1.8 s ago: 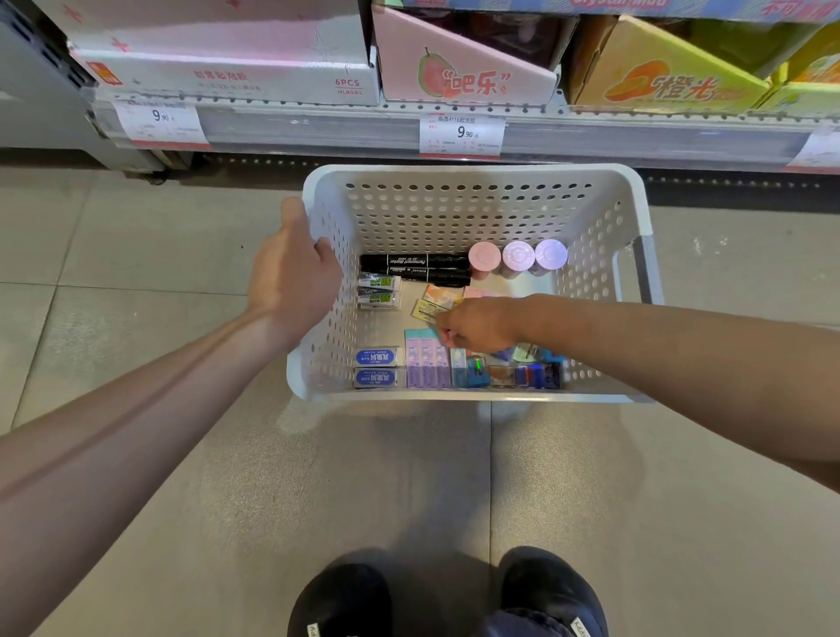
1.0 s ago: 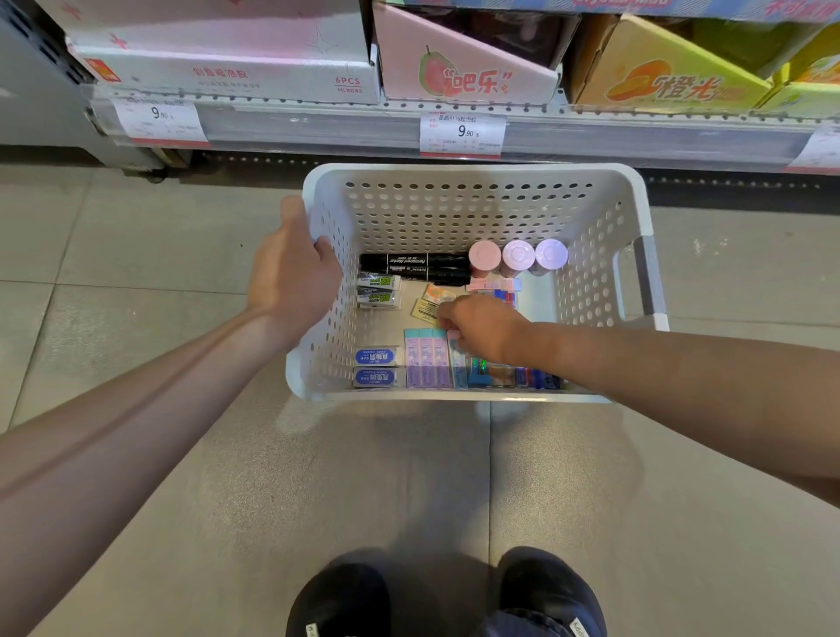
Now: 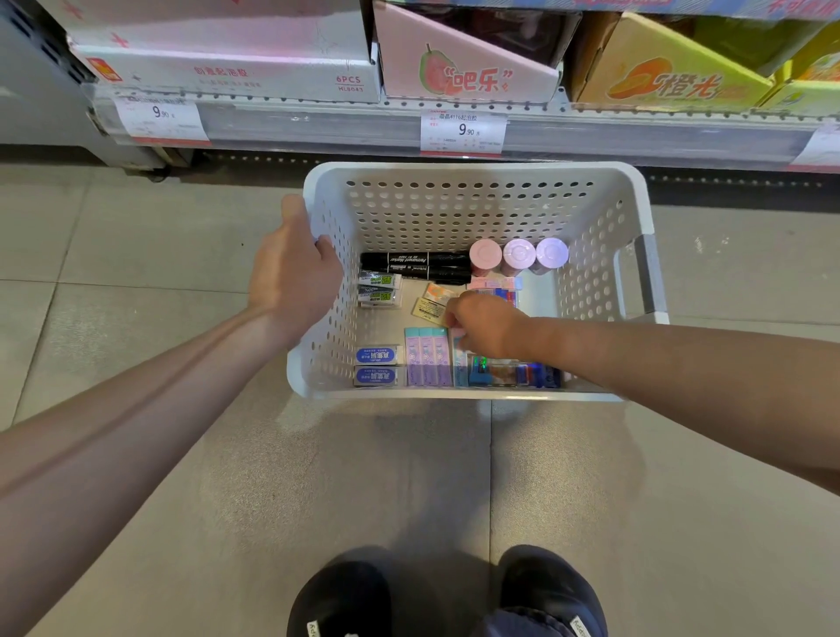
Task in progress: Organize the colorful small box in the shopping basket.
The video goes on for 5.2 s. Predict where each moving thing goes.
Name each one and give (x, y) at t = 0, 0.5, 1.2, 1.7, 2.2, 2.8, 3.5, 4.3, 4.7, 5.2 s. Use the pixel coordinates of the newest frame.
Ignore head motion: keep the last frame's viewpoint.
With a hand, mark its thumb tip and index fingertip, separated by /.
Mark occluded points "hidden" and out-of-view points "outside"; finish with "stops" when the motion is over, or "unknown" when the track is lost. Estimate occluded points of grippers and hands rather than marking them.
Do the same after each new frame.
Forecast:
slim teal and pink box: (459, 359) (419, 353) (412, 357) stops
slim teal and pink box: hidden hidden hidden (526, 278) (525, 279) (535, 341) (435, 346) (428, 359) stops
right hand: (457, 334)/(450, 321) (417, 323)/(411, 317) (457, 299)/(447, 310) unknown

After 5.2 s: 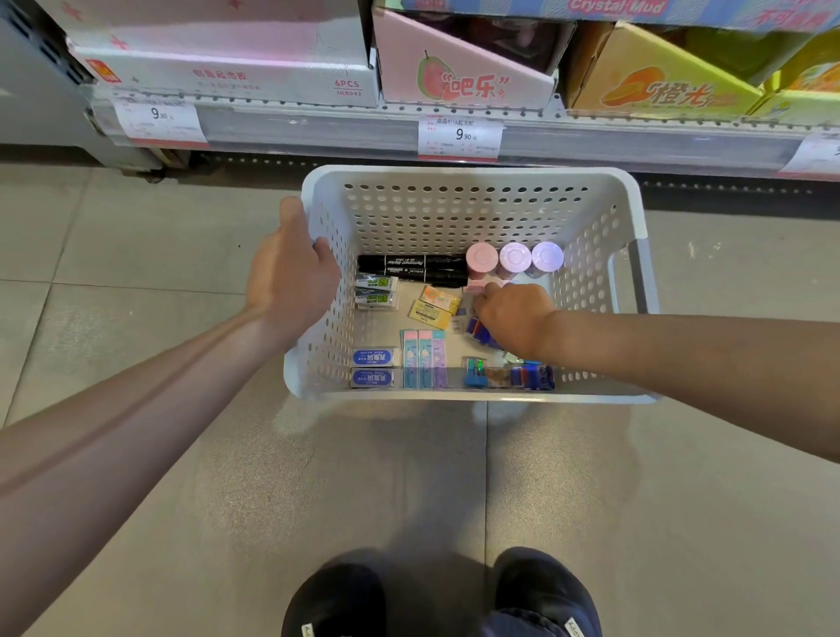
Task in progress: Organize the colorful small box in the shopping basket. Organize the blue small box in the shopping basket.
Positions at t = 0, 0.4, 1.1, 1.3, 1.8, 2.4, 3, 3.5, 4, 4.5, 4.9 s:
slim pink box: (480, 284) (475, 287) (472, 292) (478, 291) (447, 339) (439, 359) stops
small light blue sharpener: (475, 373) (475, 373) (475, 373) (475, 373) (475, 373) (475, 373) (475, 373) (473, 379) (461, 362) (524, 305) (531, 308)
right hand: (497, 313)/(479, 291) (508, 298)/(493, 277) (513, 289)/(500, 279) (513, 290)/(501, 279) (454, 321)/(449, 324) (437, 330)/(430, 317) (440, 329)/(420, 321) (466, 367)/(454, 368) (469, 365)/(454, 353) (530, 318)/(509, 291) (538, 300)/(532, 297)

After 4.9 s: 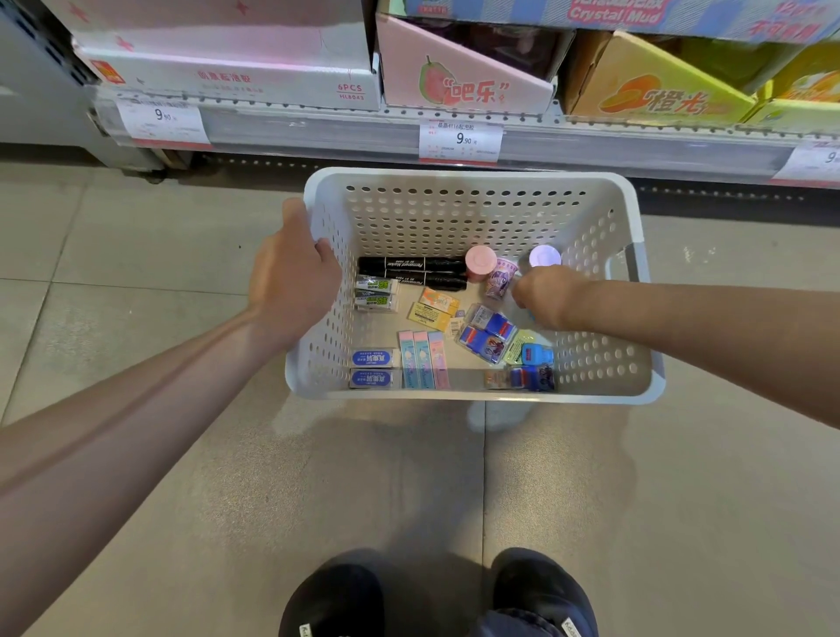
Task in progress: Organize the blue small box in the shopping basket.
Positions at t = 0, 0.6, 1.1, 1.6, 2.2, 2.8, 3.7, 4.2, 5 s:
small light blue sharpener: (537, 355) (537, 355) (537, 355) (537, 355) (537, 355) (537, 355) (537, 355) (537, 355) (533, 317)
small jar with lilac lid: (501, 278) (501, 278) (499, 274) (500, 284) (494, 287) (497, 281) (505, 264) (514, 263) (514, 263)
right hand: (537, 302)/(531, 299) (512, 286)/(533, 279) (485, 288)/(506, 266) (498, 295)/(515, 254) (489, 291)/(508, 274) (494, 298)/(507, 292) (523, 262)/(525, 273) (517, 316)/(528, 299) (538, 321)/(528, 312)

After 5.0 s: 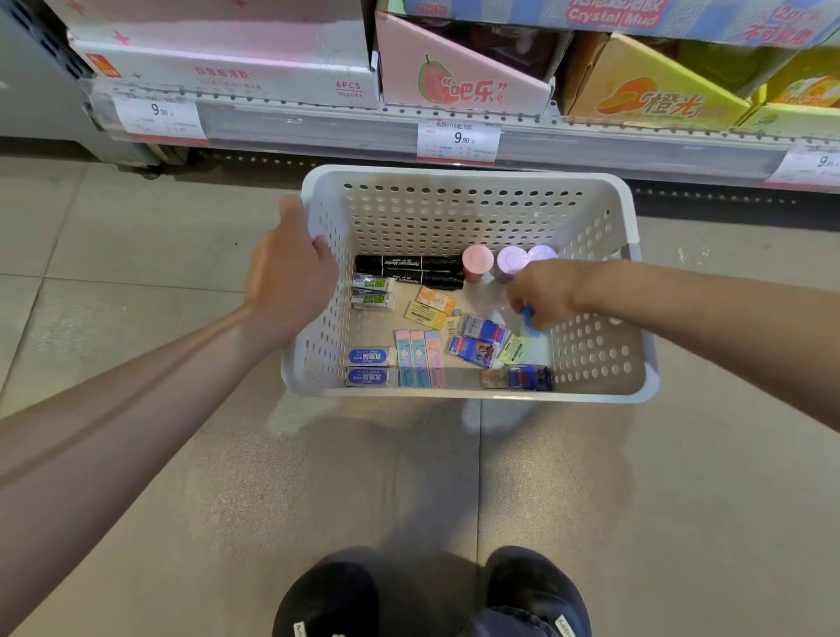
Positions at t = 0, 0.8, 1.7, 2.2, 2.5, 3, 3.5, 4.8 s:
dark blue small box: (470, 349) (470, 349) (470, 349) (470, 349) (470, 349) (459, 354) (462, 356) (452, 363)
right hand: (534, 320)/(524, 312) (535, 304)/(511, 292) (536, 297)/(520, 295) (481, 335)/(490, 311) (477, 348)/(483, 311) (466, 354)/(442, 323) (449, 345)/(466, 333) (454, 371)/(449, 337)

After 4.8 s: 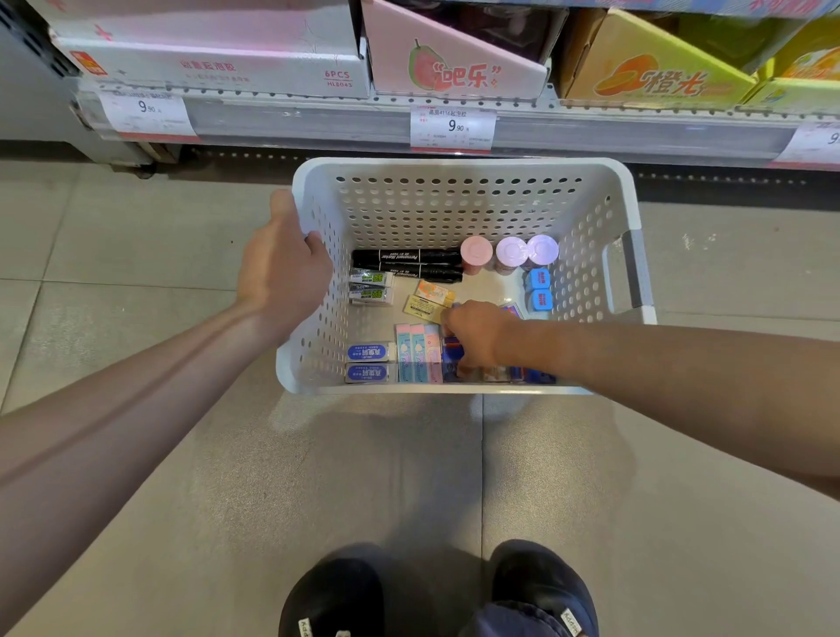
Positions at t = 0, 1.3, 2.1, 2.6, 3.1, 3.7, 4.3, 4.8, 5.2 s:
dark blue small box: (533, 376) (533, 376) (533, 376) (533, 376) (533, 376) (533, 376) (536, 369) (508, 352) (497, 329)
right hand: (454, 365)/(449, 330) (482, 358)/(478, 335) (467, 309)/(467, 321) (487, 317)/(474, 314) (479, 327)/(471, 316) (472, 370)/(498, 345) (508, 358)/(526, 358) (503, 356)/(505, 347) (494, 331)/(475, 316)

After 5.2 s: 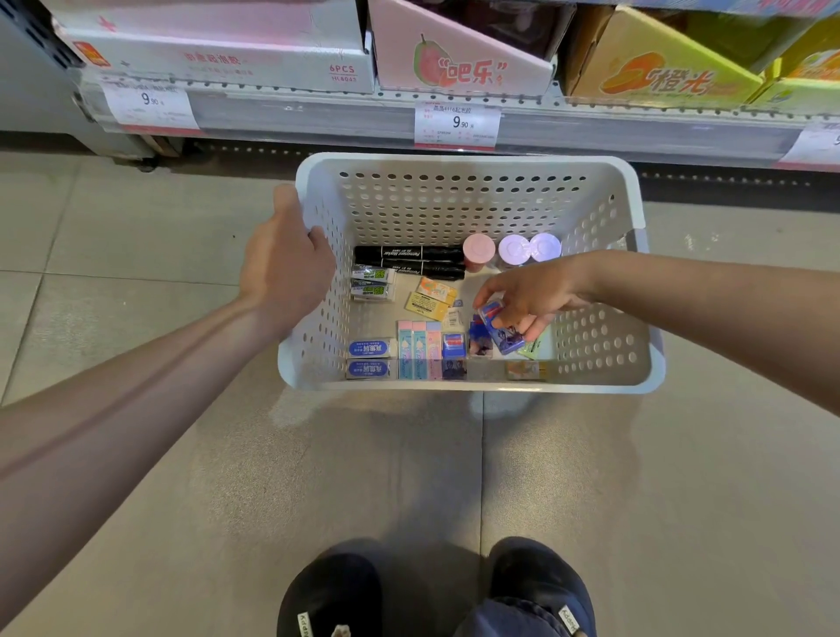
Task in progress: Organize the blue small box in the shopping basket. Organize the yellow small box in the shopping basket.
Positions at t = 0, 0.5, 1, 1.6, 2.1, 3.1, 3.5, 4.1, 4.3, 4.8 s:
dark blue small box: (479, 338) (478, 355) stops
dark blue small box: (500, 327) (498, 345) (504, 336) (500, 351) stops
yellow small box: (525, 370) (525, 370) (525, 370) (525, 370) (526, 372) (502, 341) (492, 327) hidden hidden hidden
right hand: (496, 329)/(477, 314) (489, 341)/(485, 335) (508, 333)/(498, 325) (537, 355)/(543, 354) (522, 357)/(525, 354) (495, 343)/(503, 338) (476, 303)/(497, 319) (443, 309)/(435, 285) (453, 296)/(413, 273) (439, 297)/(398, 286)

